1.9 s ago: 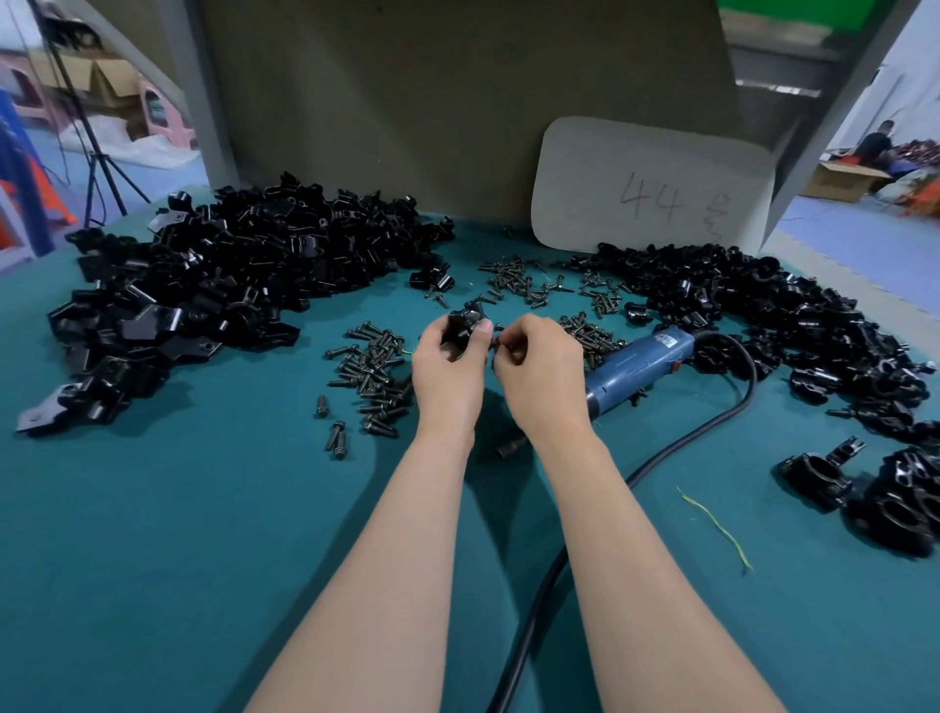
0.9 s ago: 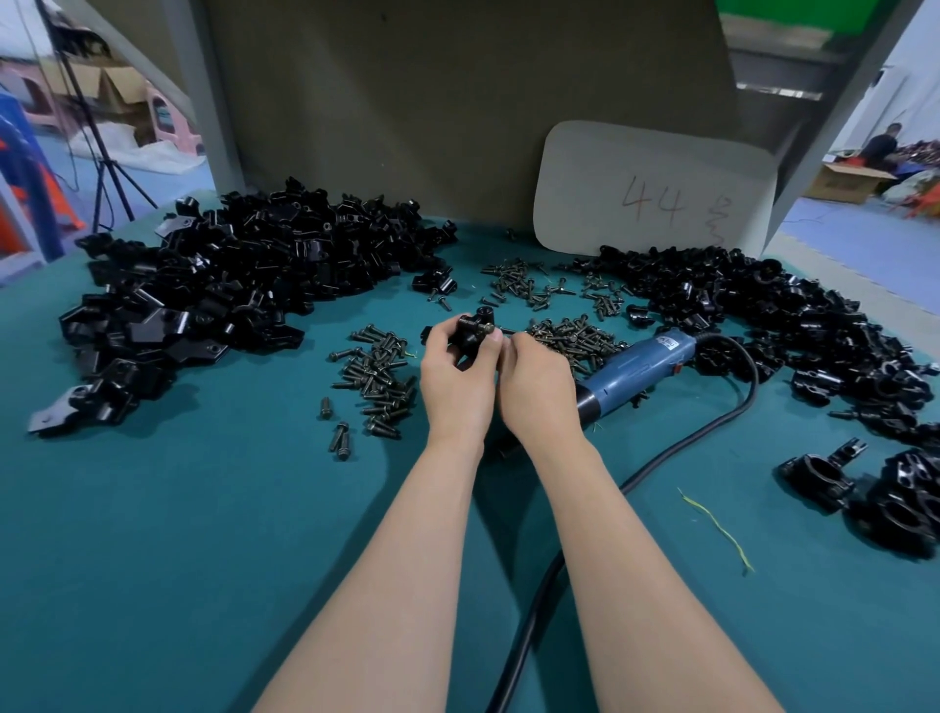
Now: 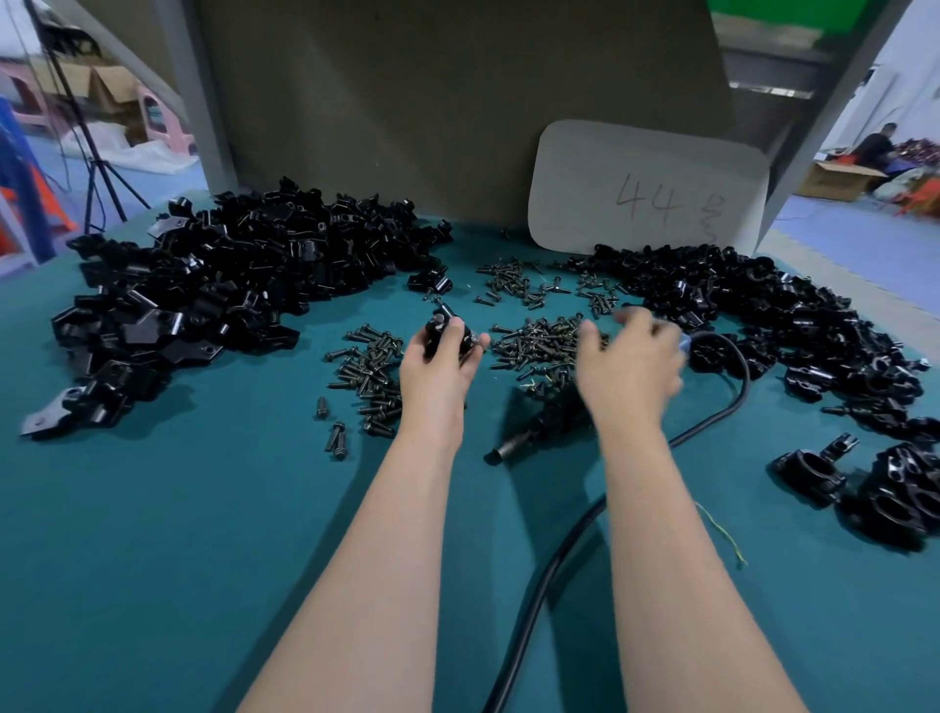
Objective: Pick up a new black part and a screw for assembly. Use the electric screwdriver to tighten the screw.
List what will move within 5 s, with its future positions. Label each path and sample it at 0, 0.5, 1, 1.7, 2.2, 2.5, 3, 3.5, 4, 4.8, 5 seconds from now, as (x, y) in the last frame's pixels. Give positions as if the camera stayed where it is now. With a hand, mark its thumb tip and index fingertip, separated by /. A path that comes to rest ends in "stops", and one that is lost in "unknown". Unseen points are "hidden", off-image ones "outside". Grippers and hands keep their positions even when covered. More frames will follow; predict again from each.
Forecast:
blue electric screwdriver: (576, 403) (634, 355) (621, 360) (611, 352) (646, 356) (641, 358) (634, 346) (629, 346) (627, 349) (619, 352) (618, 351)
black ring clamp: (444, 334) (453, 338) (441, 338) (438, 337) (461, 347) (468, 352) (460, 349) stops
left hand: (459, 323)/(460, 327) (472, 330)/(468, 331) (460, 325)/(449, 329) (458, 323)/(447, 327) (475, 339)/(457, 340) (481, 351)/(458, 348) (468, 351)/(446, 357) stops
right hand: (587, 317)/(622, 317) (638, 340)/(655, 348) (612, 337)/(637, 345) (620, 319)/(628, 341) (714, 325)/(678, 326) (708, 323)/(674, 323) (696, 311)/(667, 314) (682, 317)/(660, 322) (676, 321)/(657, 328) (669, 323)/(647, 331) (665, 322)/(644, 329)

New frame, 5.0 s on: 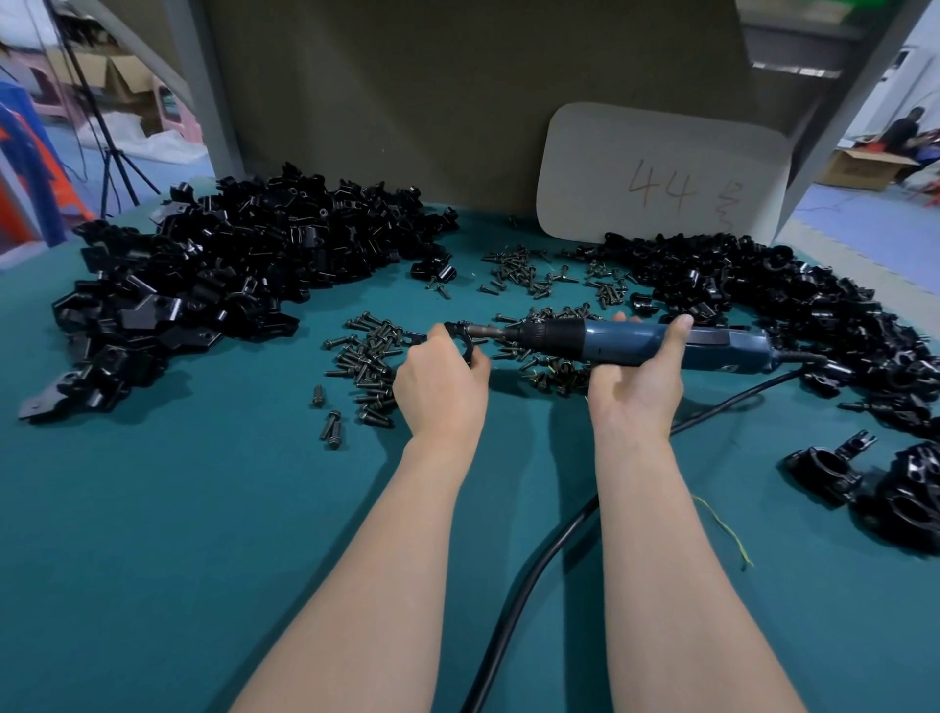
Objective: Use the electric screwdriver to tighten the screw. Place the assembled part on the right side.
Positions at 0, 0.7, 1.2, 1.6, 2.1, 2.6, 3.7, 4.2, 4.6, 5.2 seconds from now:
blue electric screwdriver: (624, 343) (640, 340) (631, 338) (627, 341) (620, 341) (615, 344) (612, 338) (640, 351) (603, 349) (601, 361)
black ring clamp: (458, 340) (459, 349) (427, 325) (438, 325) (443, 324) (442, 323) (443, 332) (439, 323) (509, 312) (752, 395)
left hand: (467, 339)/(445, 344) (476, 351)/(454, 366) (438, 313)/(444, 321) (457, 313)/(439, 309) (460, 316)/(429, 302) (460, 317)/(431, 304) (457, 323)/(426, 315) (456, 313)/(419, 308) (529, 325)/(510, 275) (754, 401)/(745, 373)
right hand: (675, 313)/(652, 319) (703, 309)/(675, 310) (691, 303)/(663, 302) (688, 306)/(653, 305) (672, 311)/(645, 312) (669, 313)/(643, 315) (666, 304)/(638, 306) (701, 295)/(661, 314) (576, 336)/(644, 319) (816, 399)/(796, 373)

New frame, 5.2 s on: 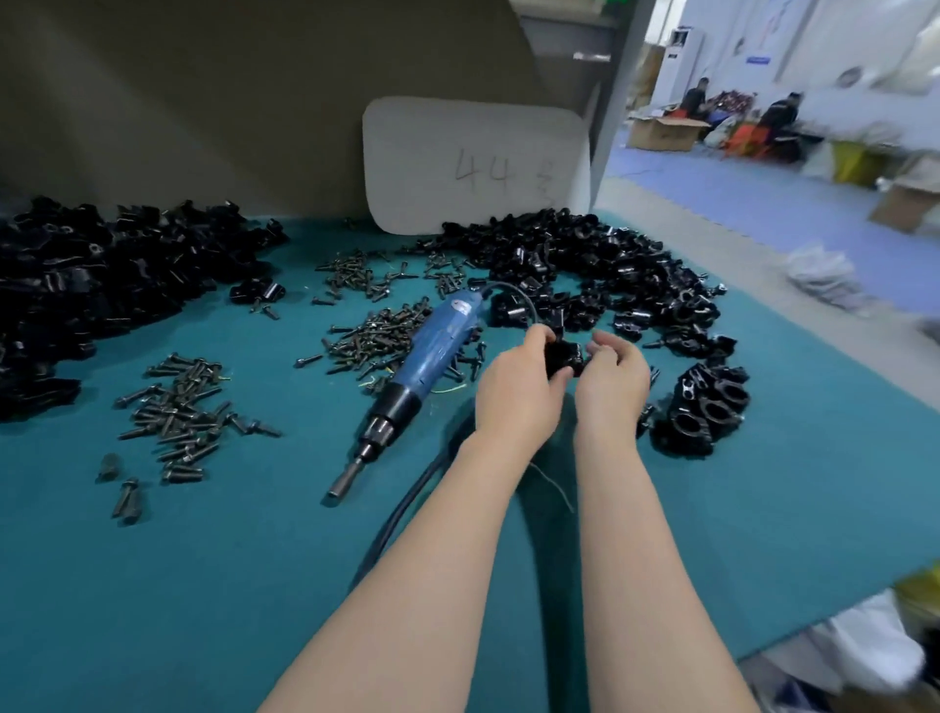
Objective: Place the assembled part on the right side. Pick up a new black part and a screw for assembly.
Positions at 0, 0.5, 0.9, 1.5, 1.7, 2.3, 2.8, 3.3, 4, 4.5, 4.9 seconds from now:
black ring clamp: (562, 357) (611, 375) (641, 380) (654, 385) stops
black clamp half with bracket: (257, 291) (257, 291) (257, 291) (257, 291) (257, 291) (255, 278) (426, 262) (534, 292) (480, 283) (310, 326) (292, 341)
black curved clamp half: hidden hidden hidden hidden hidden hidden hidden (559, 314) (576, 315) (359, 316) (309, 332)
left hand: (562, 363)/(553, 339) (605, 390)/(616, 378) (623, 399)/(633, 410) (298, 260)/(302, 248) (159, 289)/(171, 280) (178, 290)/(176, 279) (424, 260)/(419, 239) (511, 300)/(524, 279) (485, 279)/(487, 269) (351, 327)/(324, 303) (325, 333)/(310, 321)
right hand: (608, 350)/(591, 330) (644, 346)/(632, 329) (684, 351)/(674, 334) (372, 286)/(354, 275) (256, 301)/(250, 283) (247, 262)/(271, 259) (436, 241)/(428, 243) (568, 326)/(567, 298) (574, 307)/(575, 304) (371, 299)/(358, 301) (321, 314)/(320, 315)

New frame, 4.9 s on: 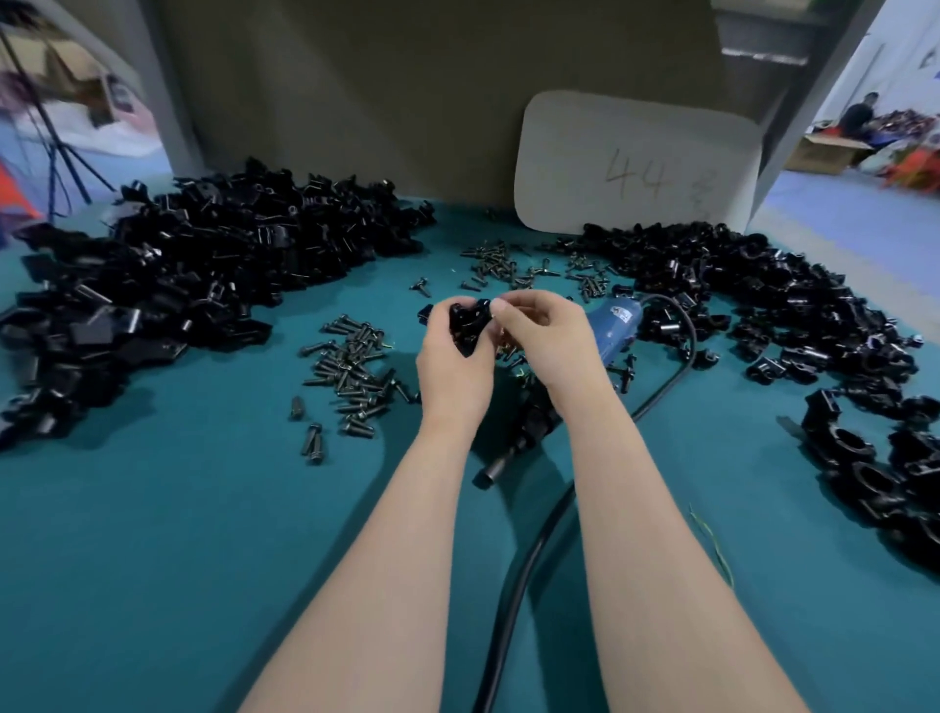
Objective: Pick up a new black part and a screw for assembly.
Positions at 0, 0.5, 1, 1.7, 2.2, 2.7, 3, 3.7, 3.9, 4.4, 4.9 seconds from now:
black clamp half with bracket: (457, 320) (453, 324) (436, 320) (455, 305) (455, 308) (433, 311) (428, 302) (446, 316) (451, 323) (459, 329) (457, 332)
black curved clamp half: (479, 315) (475, 321) (449, 320) (476, 298) (471, 302) (445, 308) (446, 312) (456, 311) (462, 314) (474, 322) (470, 328)
metal screw: hidden hidden hidden hidden hidden hidden (487, 328) (516, 301) (507, 309) (483, 310) (474, 312)
left hand: (491, 319)/(483, 304) (478, 319)/(471, 301) (453, 295)/(459, 306) (472, 302)/(466, 292) (483, 310)/(469, 294) (453, 309)/(457, 309) (442, 300)/(446, 303) (462, 308)/(465, 318) (473, 310)/(463, 319) (483, 320)/(475, 328) (476, 322)/(457, 323)
right hand: (493, 299)/(494, 300) (495, 309)/(486, 296) (460, 340)/(454, 302) (474, 319)/(484, 300) (469, 327)/(482, 303) (502, 316)/(503, 289) (501, 353)/(493, 321) (516, 298)/(512, 295) (501, 303)/(505, 296) (486, 303)/(485, 298) (474, 308)/(471, 297)

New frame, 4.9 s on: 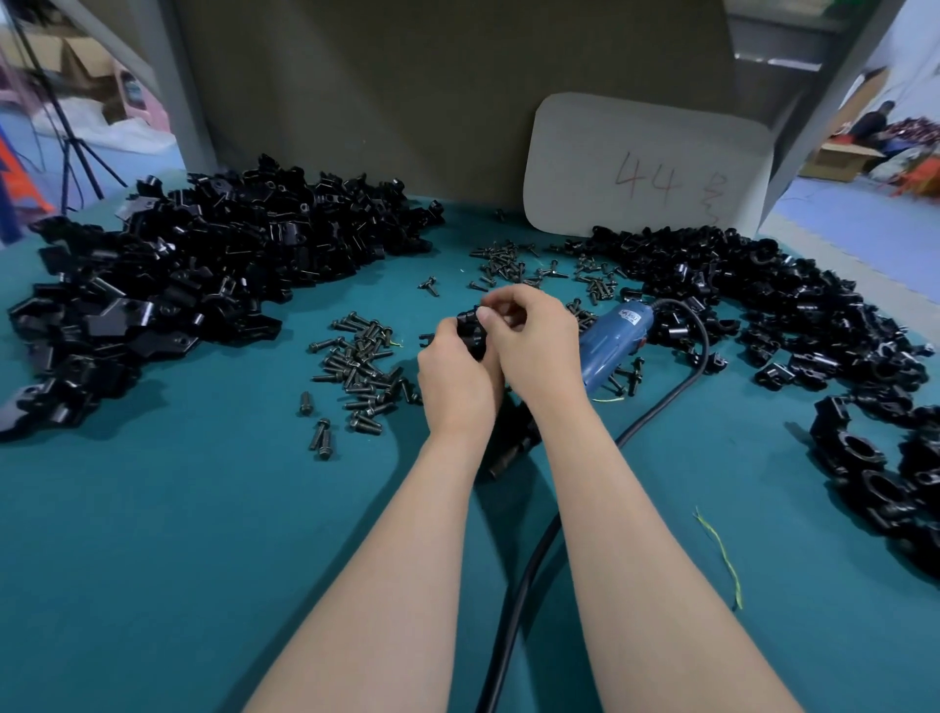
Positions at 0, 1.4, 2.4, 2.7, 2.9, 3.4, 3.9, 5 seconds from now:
black clamp half with bracket: (466, 331) (470, 328) (440, 309) (434, 315) (433, 315) (438, 315) (433, 317) (429, 321)
black curved clamp half: (479, 328) (486, 331) (462, 319) (460, 321) (459, 321) (451, 307) (446, 308) (442, 312)
metal screw: hidden hidden (499, 319) (498, 318) (485, 319) (477, 318) (472, 324) (471, 324)
left hand: (485, 322)/(466, 322) (491, 326)/(471, 327) (458, 302)/(459, 310) (457, 302)/(454, 309) (455, 303)/(452, 308) (466, 302)/(458, 307) (458, 304)/(450, 310) (454, 302)/(450, 311)
right hand: (484, 308)/(480, 297) (493, 298)/(503, 310) (510, 316)/(521, 307) (507, 307)/(504, 296) (490, 323)/(488, 314) (476, 311)/(477, 318) (476, 329)/(473, 320) (469, 325)/(469, 326)

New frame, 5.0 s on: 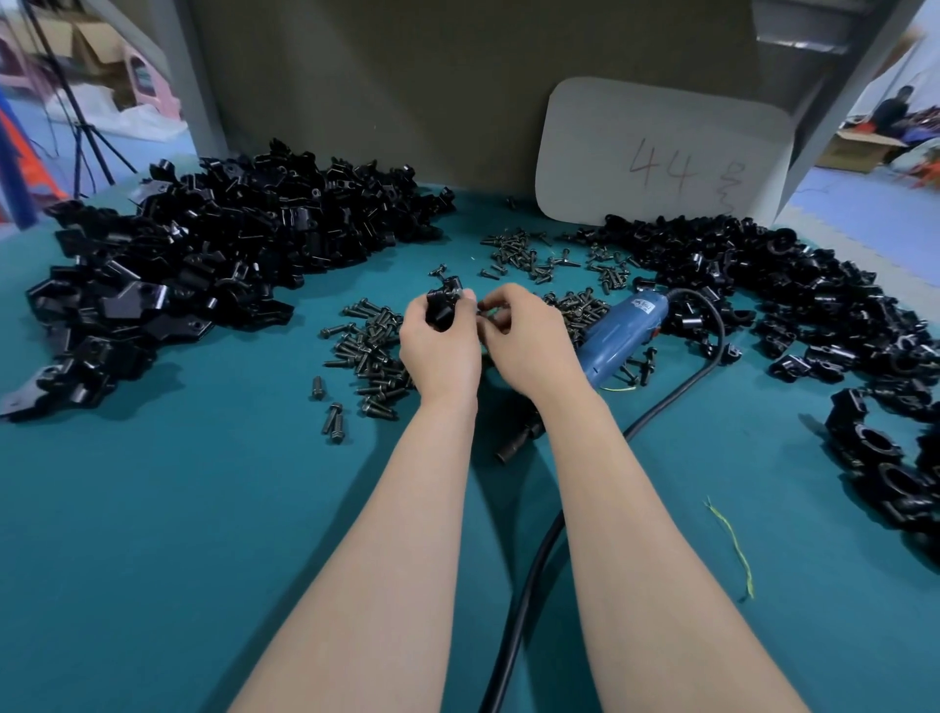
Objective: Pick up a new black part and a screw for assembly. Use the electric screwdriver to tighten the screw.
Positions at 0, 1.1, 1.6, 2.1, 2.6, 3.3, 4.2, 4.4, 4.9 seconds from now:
blue electric screwdriver: (608, 344) (599, 348) (633, 315) (639, 328) (635, 334) (632, 331) (627, 327) (632, 320) (634, 318)
black clamp half with bracket: (441, 307) (468, 304) (443, 310) (454, 310) stops
black curved clamp half: (454, 298) (485, 318) (460, 316) (470, 315) (470, 316) stops
left hand: (466, 288)/(462, 298) (490, 297)/(490, 306) (465, 308)/(433, 300) (473, 315)/(446, 297) (470, 320)/(444, 305) (470, 320)/(442, 309) (469, 321)/(442, 313) (468, 320)/(444, 319) (467, 323)/(448, 329)
right hand: (481, 312)/(480, 313) (568, 335)/(644, 301) (634, 290)/(650, 301) (707, 292)/(676, 299) (697, 300)/(666, 306) (688, 301)/(658, 310) (680, 296)/(659, 303) (683, 290)/(652, 288) (682, 285)/(651, 287)

